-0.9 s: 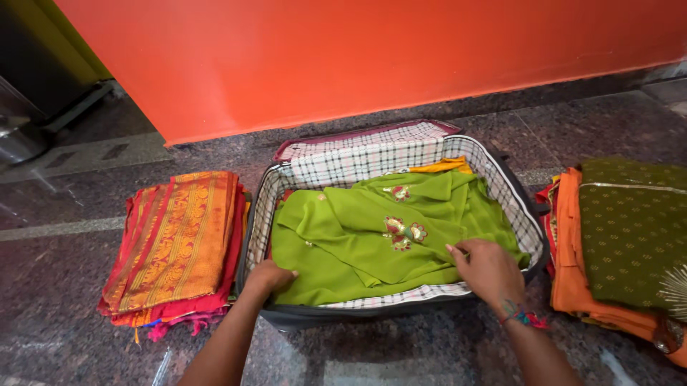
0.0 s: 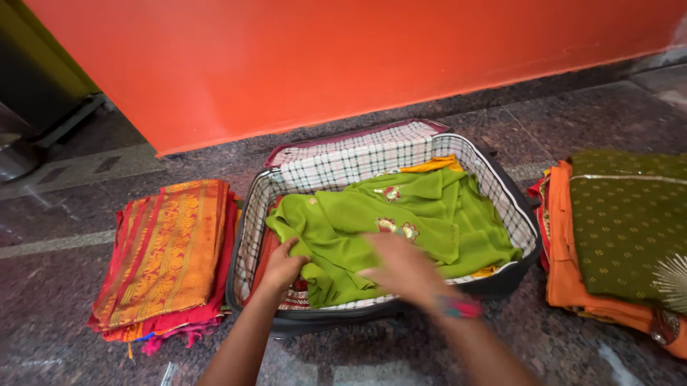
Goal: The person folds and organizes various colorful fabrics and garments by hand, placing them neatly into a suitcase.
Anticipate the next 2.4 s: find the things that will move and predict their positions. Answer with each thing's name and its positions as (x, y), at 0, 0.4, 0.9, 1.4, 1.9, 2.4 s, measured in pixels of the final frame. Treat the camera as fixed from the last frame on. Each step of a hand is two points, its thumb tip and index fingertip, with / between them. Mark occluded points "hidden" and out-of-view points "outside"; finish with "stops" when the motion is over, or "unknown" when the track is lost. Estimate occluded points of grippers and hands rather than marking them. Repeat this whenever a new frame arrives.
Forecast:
lime green embroidered fabric: (392, 234) (399, 230) (391, 240) (439, 225) (457, 217) (439, 224)
left hand: (308, 255)/(300, 235) (277, 241)/(289, 252) (281, 225)/(284, 224) (450, 151)/(431, 146) (477, 199)/(458, 168) (477, 237)/(467, 197)
right hand: (363, 274)/(369, 235) (319, 281)/(305, 254) (312, 305)/(293, 270) (474, 240)/(486, 225) (476, 240)/(492, 236) (458, 280)/(467, 258)

